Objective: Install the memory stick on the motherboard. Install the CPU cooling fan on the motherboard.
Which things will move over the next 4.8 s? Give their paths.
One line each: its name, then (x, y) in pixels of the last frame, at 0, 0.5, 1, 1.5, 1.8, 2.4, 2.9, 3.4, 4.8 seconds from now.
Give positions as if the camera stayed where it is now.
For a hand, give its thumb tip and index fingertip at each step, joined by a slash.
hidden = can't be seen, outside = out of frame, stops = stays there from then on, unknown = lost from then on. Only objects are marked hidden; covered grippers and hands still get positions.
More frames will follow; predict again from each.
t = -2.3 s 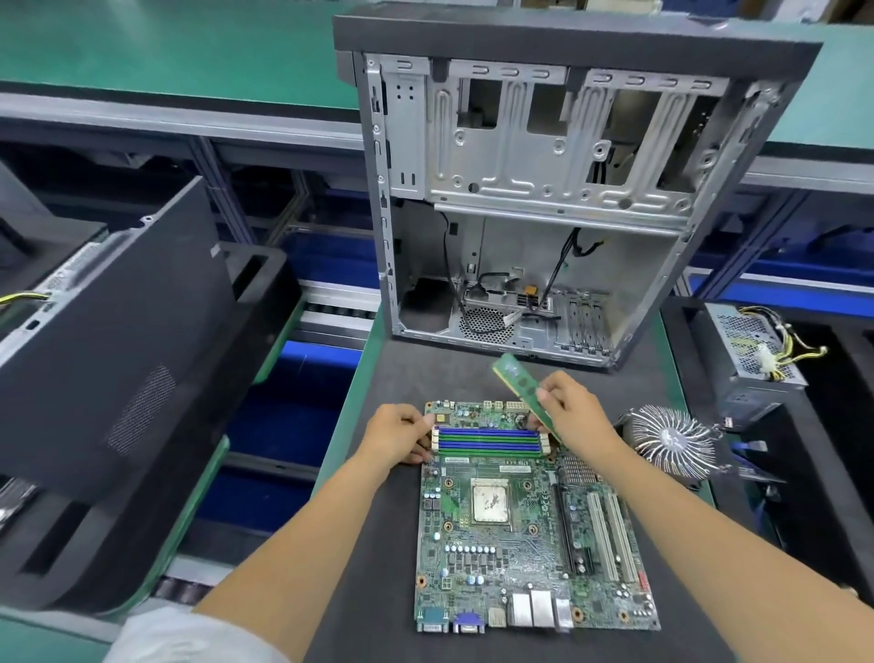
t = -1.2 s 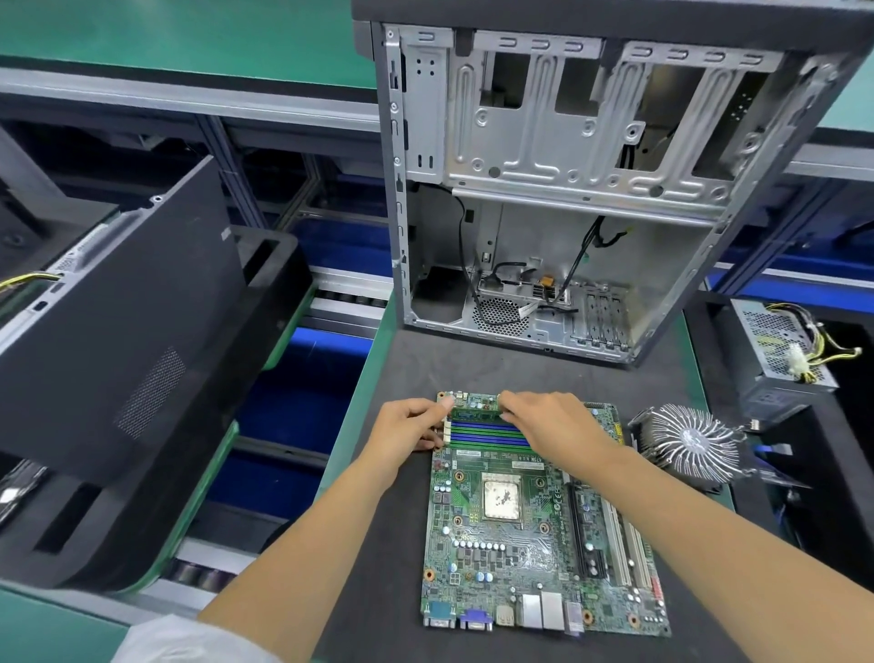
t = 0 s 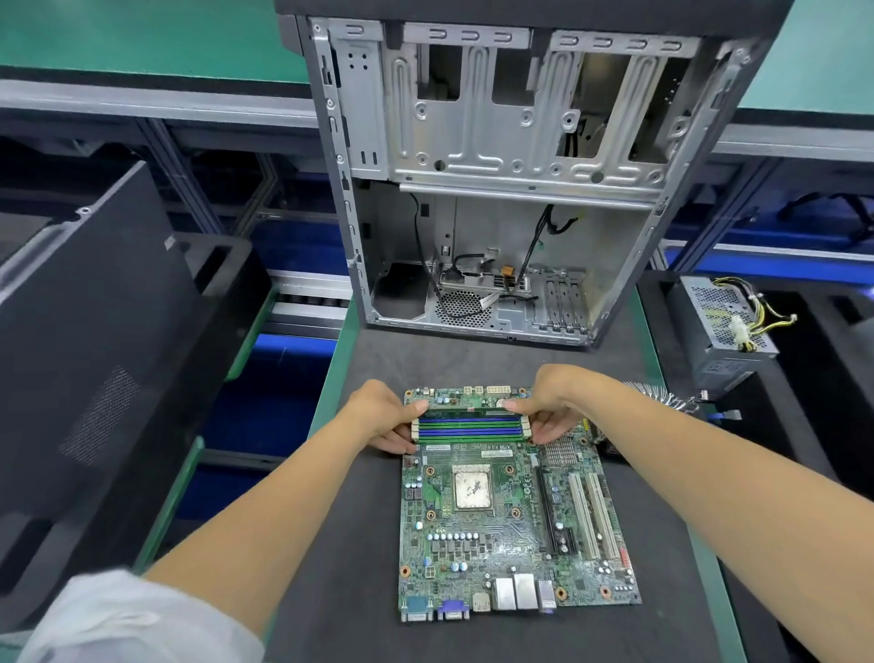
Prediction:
CPU cooling fan with heatsink: (655, 402) (655, 402) (655, 402) (655, 402) (655, 402) (655, 402) (655, 402) (655, 402) (638, 369)
left hand: (430, 405)/(411, 426) (430, 407)/(407, 429) (438, 406)/(411, 429) (437, 404)/(409, 430) (435, 403)/(407, 432) (436, 407)/(407, 431) (430, 401)/(407, 418) (400, 370)/(411, 419) (630, 475)/(578, 380)
right hand: (499, 407)/(535, 426) (498, 405)/(530, 426) (504, 410)/(528, 420) (504, 410)/(529, 426) (503, 410)/(527, 424) (500, 410)/(526, 425) (501, 404)/(524, 422) (527, 404)/(528, 423) (628, 397)/(640, 323)

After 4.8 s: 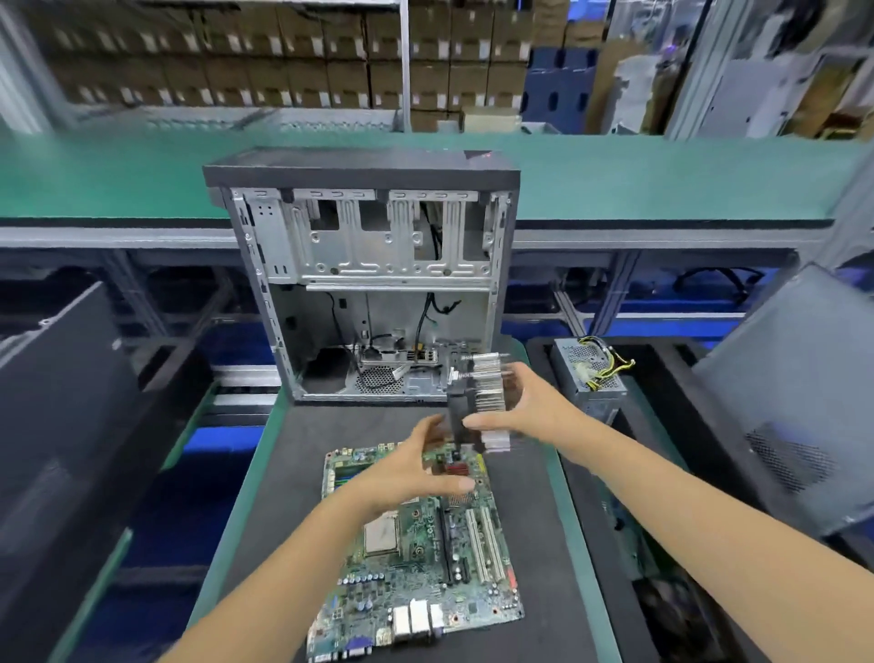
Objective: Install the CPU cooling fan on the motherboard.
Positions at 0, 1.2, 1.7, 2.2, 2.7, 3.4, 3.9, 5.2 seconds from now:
CPU cooling fan with heatsink: (478, 402) (391, 480) (386, 512) (383, 515) (385, 520) (384, 518) (381, 520) (388, 513)
left hand: (478, 484)/(453, 421) (325, 444)/(339, 449) (321, 492)/(326, 491) (320, 496)/(325, 499) (332, 514)/(349, 488) (399, 565)/(405, 477) (395, 560)/(403, 482) outside
right hand: (462, 420)/(486, 370) (383, 526)/(367, 448) (379, 553)/(367, 473) (375, 560)/(364, 475) (382, 565)/(363, 477) (432, 546)/(412, 461) (444, 521)/(419, 472) outside

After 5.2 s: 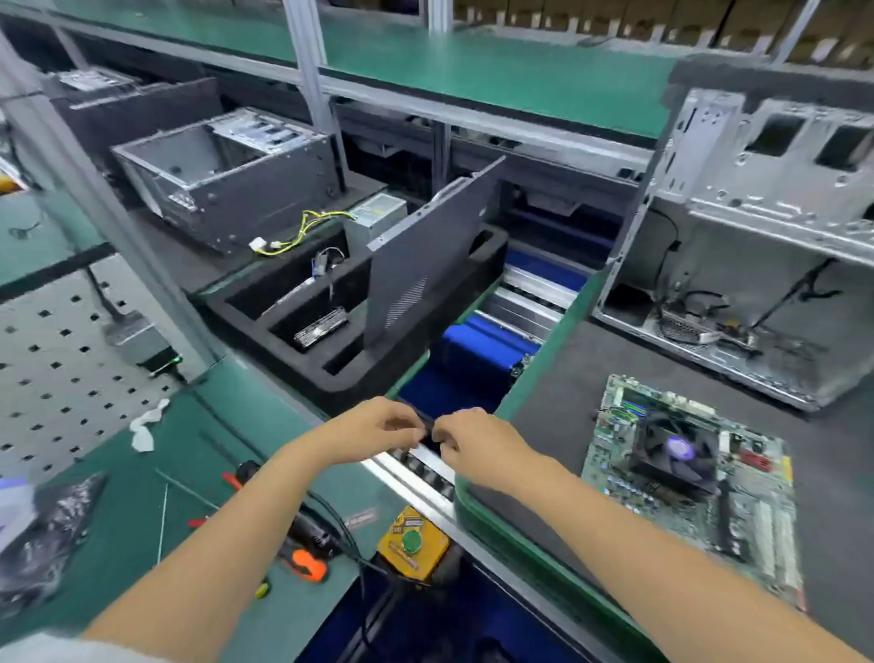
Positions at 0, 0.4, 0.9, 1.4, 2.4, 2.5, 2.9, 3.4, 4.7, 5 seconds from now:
CPU cooling fan with heatsink: (676, 454) (676, 454) (676, 454) (676, 454) (676, 454) (676, 454) (662, 469) (649, 464) stops
black corded electric screwdriver: (294, 517) (294, 517) (297, 501) (396, 439) (851, 263) outside outside outside outside outside
left hand: (423, 434)/(425, 440) (278, 484)/(285, 485) (258, 493)/(289, 475) (372, 454)/(370, 427) (815, 357)/(815, 333) (759, 409)/(767, 358) (734, 405)/(720, 405) (711, 413)/(687, 414) stops
right hand: (448, 438)/(436, 438) (317, 510)/(327, 504) (304, 522)/(325, 519) (398, 460)/(425, 454) (818, 221)/(843, 215) (856, 207)/outside outside outside (854, 268)/outside (867, 267)/outside

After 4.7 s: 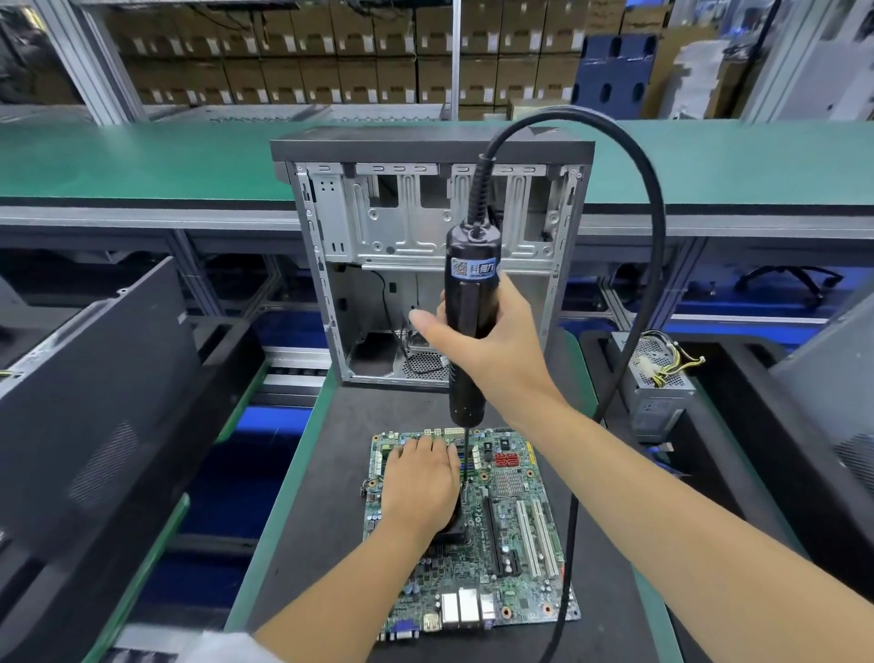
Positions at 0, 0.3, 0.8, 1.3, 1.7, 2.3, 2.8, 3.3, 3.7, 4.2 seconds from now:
black corded electric screwdriver: (470, 325) (475, 330) (470, 319) (468, 318) (486, 316) stops
right hand: (415, 316)/(445, 302) (423, 312)/(459, 310) (423, 309)/(443, 297) (424, 309)/(441, 310) (441, 304)/(458, 304) (430, 308)/(448, 309) (437, 307)/(455, 310) stops

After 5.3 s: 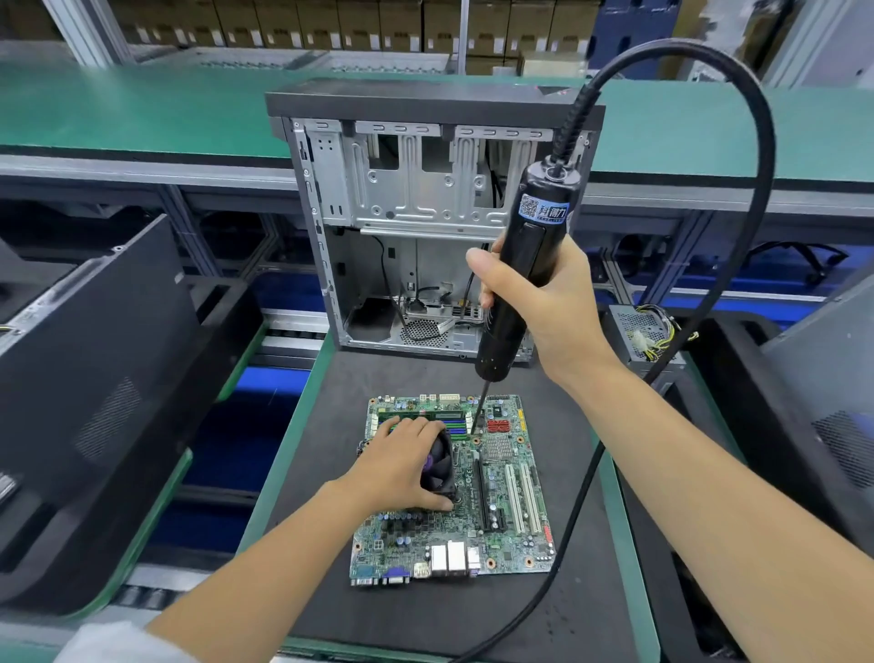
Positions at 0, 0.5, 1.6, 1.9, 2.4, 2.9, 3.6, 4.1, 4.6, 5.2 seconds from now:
black corded electric screwdriver: (526, 271) (530, 279) (508, 294) (524, 287) (545, 289) (514, 282) (502, 284) (484, 287) (500, 287) (492, 286)
left hand: (456, 503)/(444, 418) (454, 503)/(444, 416) (471, 474)/(441, 420) (445, 416)/(441, 410) (445, 413)/(434, 397) (443, 414)/(435, 411) (444, 406)/(436, 418) (443, 410)/(433, 400) (443, 409)/(435, 406) (442, 411)/(436, 407)
right hand: (471, 257)/(494, 256) (478, 266)/(501, 267) (458, 280)/(477, 284) (475, 271)/(495, 274) (499, 274)/(514, 278) (469, 268)/(485, 273) (454, 270)/(474, 276) (435, 273)/(458, 284) (455, 271)/(471, 287) (447, 271)/(464, 285)

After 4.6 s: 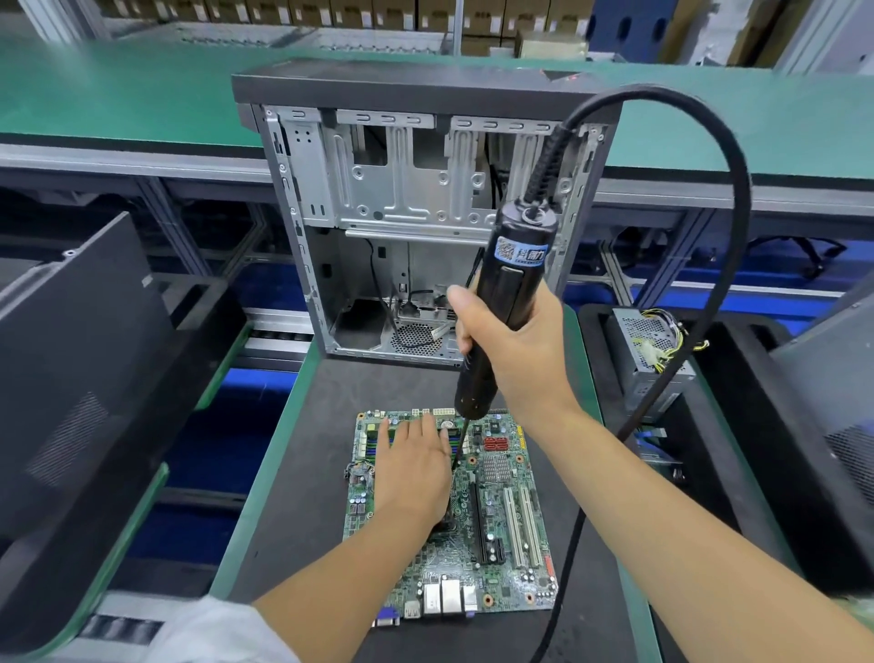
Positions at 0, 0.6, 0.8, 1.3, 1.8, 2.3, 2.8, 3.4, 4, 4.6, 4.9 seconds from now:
black corded electric screwdriver: (503, 310) (494, 309) (496, 310) (482, 311) (487, 309) (492, 310) (496, 311) (504, 308) (546, 302) (580, 367) (550, 328)
left hand: (437, 430)/(429, 423) (435, 432)/(429, 424) (436, 432)/(430, 425) (436, 430)/(429, 430) (436, 430)/(431, 429) (437, 430)/(430, 423) (436, 430)/(430, 423) (437, 431)/(429, 423) (432, 418)/(434, 430) (433, 531)/(434, 437) (430, 532)/(412, 429)
right hand: (451, 292)/(469, 308) (441, 293)/(461, 307) (444, 291)/(463, 307) (429, 302)/(452, 309) (430, 298)/(451, 307) (437, 295)/(458, 312) (444, 297)/(459, 316) (449, 292)/(466, 311) (476, 285)/(503, 283) (518, 343)/(541, 345) (486, 301)/(507, 312)

